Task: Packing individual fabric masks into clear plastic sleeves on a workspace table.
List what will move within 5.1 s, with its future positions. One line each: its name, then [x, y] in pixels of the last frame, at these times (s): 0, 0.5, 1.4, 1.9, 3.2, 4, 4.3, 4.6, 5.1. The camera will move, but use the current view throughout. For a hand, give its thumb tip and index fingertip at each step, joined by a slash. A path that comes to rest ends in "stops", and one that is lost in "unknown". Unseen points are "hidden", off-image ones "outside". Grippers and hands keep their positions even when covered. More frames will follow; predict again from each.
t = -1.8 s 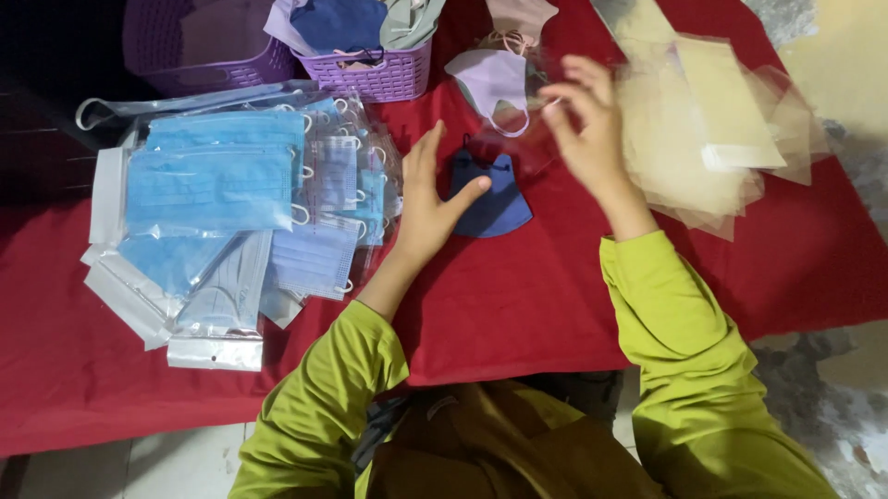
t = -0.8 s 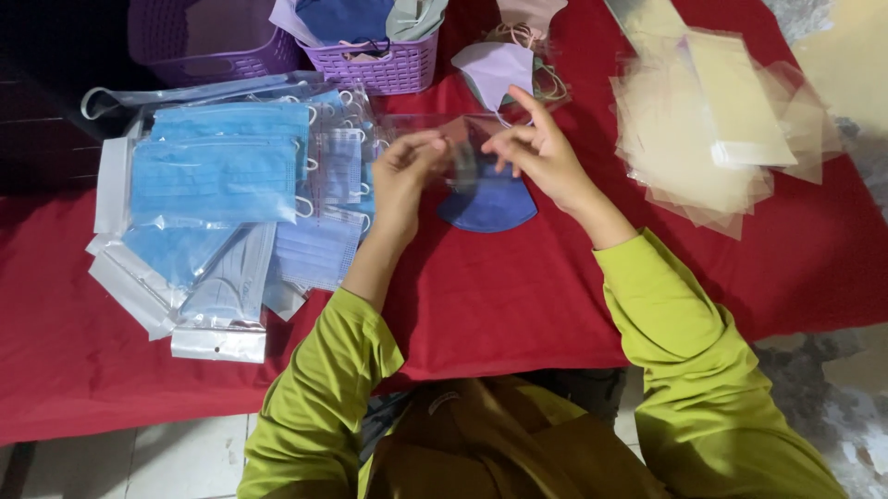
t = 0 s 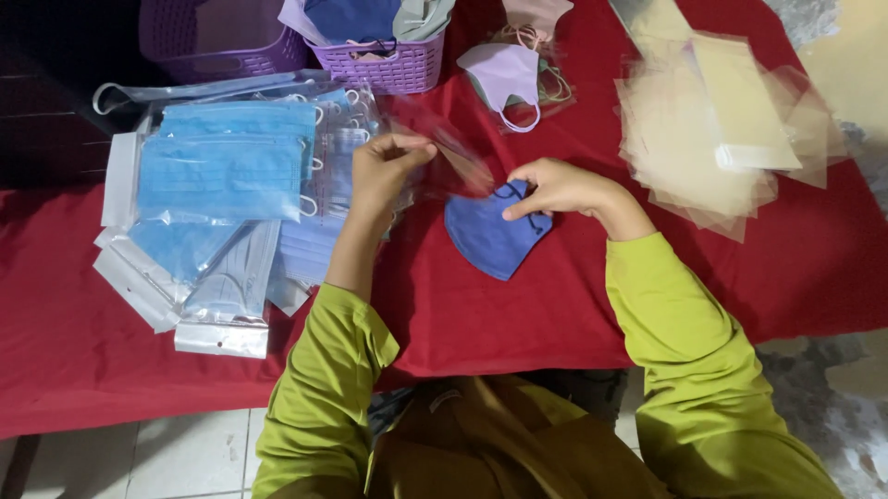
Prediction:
dark blue fabric mask: [493, 230] [481, 200] [489, 138] [499, 110] [465, 132] [467, 129] [468, 122] [465, 118] [470, 126]
clear plastic sleeve: [437, 155] [434, 144] [437, 128] [453, 108] [439, 113] [443, 111] [437, 91] [442, 92] [448, 100]
left hand: [440, 148]/[431, 137] [401, 125]/[395, 136] [433, 134]/[422, 138] [442, 143]/[435, 151] [453, 142]/[432, 118] [462, 147]/[455, 174] [468, 155]/[460, 188] [465, 151]/[461, 185] [463, 144]/[464, 175]
right hand: [506, 217]/[502, 200] [501, 189]/[505, 182] [512, 134]/[523, 134] [527, 116]/[535, 111] [480, 164]/[491, 155] [482, 157]/[491, 157] [485, 145]/[486, 151] stops

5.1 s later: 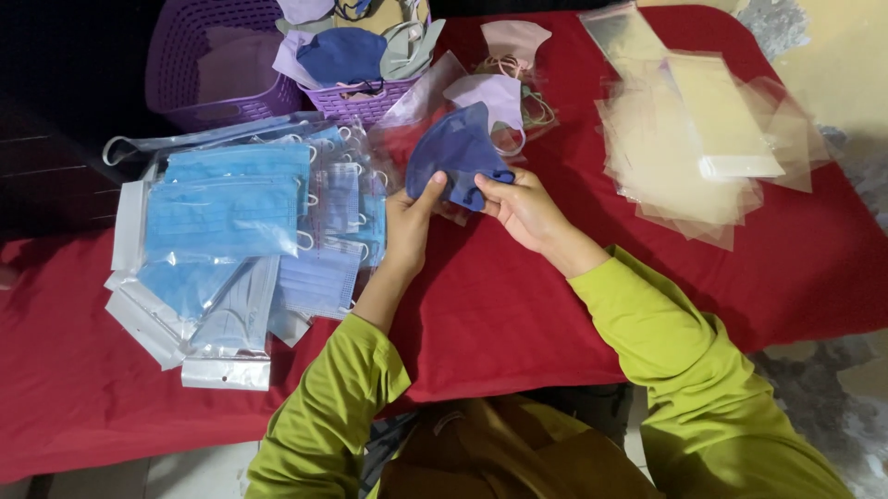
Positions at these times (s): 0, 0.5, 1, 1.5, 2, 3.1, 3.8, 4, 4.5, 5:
dark blue fabric mask: [452, 155] [429, 140] [432, 140] [453, 144] [429, 133] [460, 148] [456, 151] [459, 155] [448, 148] [472, 135]
clear plastic sleeve: [433, 130] [419, 127] [414, 127] [445, 122] [415, 118] [445, 129] [444, 129] [455, 125] [447, 137] [471, 114]
left hand: [449, 171]/[452, 200] [422, 165]/[423, 193] [427, 163]/[438, 185] [443, 169]/[448, 190] [415, 154]/[425, 179] [449, 173]/[455, 203] [449, 171]/[454, 207] [457, 173]/[461, 205] [446, 173]/[445, 217] [480, 198]/[476, 208]
right hand: [471, 175]/[469, 172] [481, 161]/[472, 178] [487, 163]/[473, 164] [478, 170]/[476, 174] [485, 167]/[492, 159] [482, 174]/[486, 169] [465, 175]/[462, 170] [468, 176]/[468, 169] [464, 196]/[472, 172] [478, 165]/[480, 160]

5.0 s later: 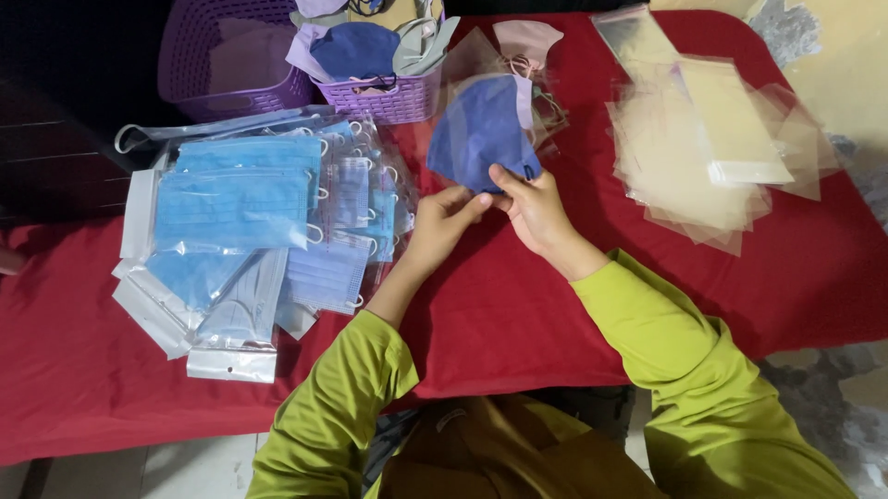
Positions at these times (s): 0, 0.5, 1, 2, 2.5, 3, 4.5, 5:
dark blue fabric mask: [481, 134] [475, 161] [464, 157] [475, 146] [453, 146] [443, 138] [500, 73] [500, 73]
clear plastic sleeve: [481, 114] [468, 147] [459, 147] [470, 143] [455, 148] [449, 142] [501, 77] [501, 77]
dark blue fabric mask: [355, 50] [355, 50] [355, 50] [355, 50] [355, 50] [355, 50] [373, 47] [513, 198]
left hand: [488, 198]/[483, 208] [492, 217]/[486, 220] [458, 170]/[450, 163] [474, 176]/[467, 166] [448, 168]/[446, 169] [439, 166]/[435, 168] [345, 23]/[343, 30] [496, 165]/[504, 154]
right hand: [487, 165]/[489, 160] [483, 185]/[488, 179] [468, 198]/[479, 186] [480, 172]/[492, 162] [498, 163]/[499, 153] [517, 144]/[520, 135] [581, 114]/[580, 108] [624, 134]/[640, 121]

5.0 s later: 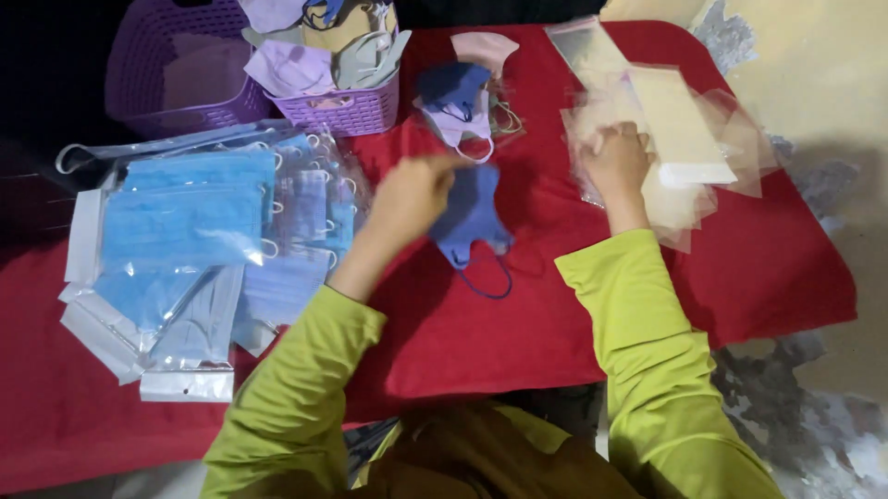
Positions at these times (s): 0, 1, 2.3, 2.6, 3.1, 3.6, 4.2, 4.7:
dark blue fabric mask: [469, 211] [460, 243] [460, 243] [460, 243] [457, 242] [453, 219] [459, 180] [510, 136]
clear plastic sleeve: [610, 152] [439, 138] [450, 159] [446, 162] [412, 154] [411, 154] [412, 147] [392, 153]
left hand: [454, 178]/[462, 167] [427, 183]/[398, 145] [424, 164]/[345, 129] [436, 162]/[396, 151] [389, 150]/[389, 144] [385, 146]/[383, 142] [386, 147]/[383, 143] [368, 144]/[363, 141]
right hand: [583, 143]/[597, 130] [467, 181]/[457, 177] [477, 160]/[481, 157] [475, 162]/[480, 159] [456, 229]/[465, 200] [465, 209]/[466, 193] [479, 157]/[476, 146] [532, 126]/[541, 110]

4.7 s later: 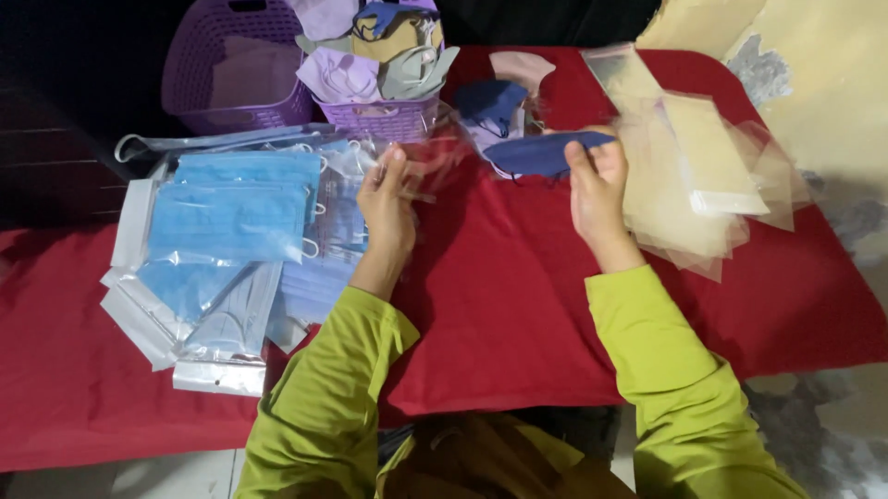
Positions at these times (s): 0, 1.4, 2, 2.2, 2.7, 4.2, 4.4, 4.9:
dark blue fabric mask: [545, 154] [497, 172] [494, 175] [493, 176] [485, 190] [481, 187] [480, 189] [461, 157]
clear plastic sleeve: [425, 162] [413, 167] [434, 158] [438, 160] [461, 159] [472, 166] [469, 164] [461, 135]
left hand: [403, 152]/[397, 149] [403, 150]/[401, 154] [419, 157]/[416, 148] [435, 160]/[429, 149] [451, 165]/[440, 137] [473, 181]/[467, 157] [469, 186]/[464, 153] [464, 178]/[453, 174]
right hand: [565, 146]/[576, 131] [495, 187]/[504, 166] [491, 186]/[503, 165] [490, 188]/[500, 167] [477, 199]/[482, 187] [498, 186]/[523, 154] [498, 185]/[538, 132] [501, 185]/[545, 138]

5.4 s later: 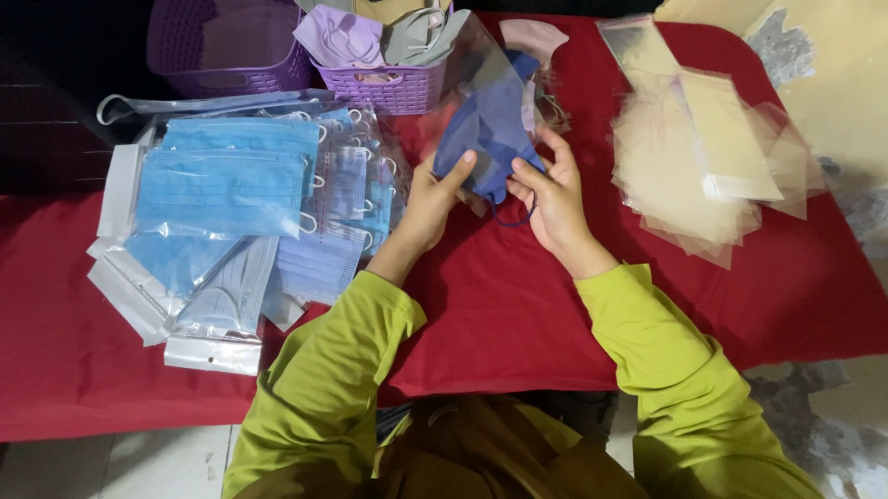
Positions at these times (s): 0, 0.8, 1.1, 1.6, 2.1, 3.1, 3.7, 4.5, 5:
dark blue fabric mask: [486, 139] [494, 141] [458, 118] [485, 129] [479, 128] [552, 77] stops
clear plastic sleeve: [480, 105] [484, 133] [462, 117] [474, 121] [482, 126] [555, 86] stops
lavender fabric mask: [339, 37] [339, 37] [339, 37] [339, 37] [339, 37] [339, 37] [351, 19] [458, 187] [481, 204]
clear plastic sleeve: hidden hidden hidden hidden hidden hidden hidden [638, 156] [507, 131]
left hand: [474, 152]/[467, 140] [515, 187]/[508, 180] [460, 146]/[465, 161] [489, 162]/[489, 170] [495, 171]/[489, 164] [440, 115]/[400, 73] [353, 29]/outside [514, 216]/[500, 221] [497, 188]/[468, 133]
right hand: [513, 158]/[537, 124] [520, 151]/[583, 108] [518, 155]/[560, 122] [511, 167]/[513, 155] [508, 162]/[504, 162] [548, 142]/[552, 132] [528, 157]/[522, 146] [624, 153]/[628, 150] [525, 147]/[522, 144]

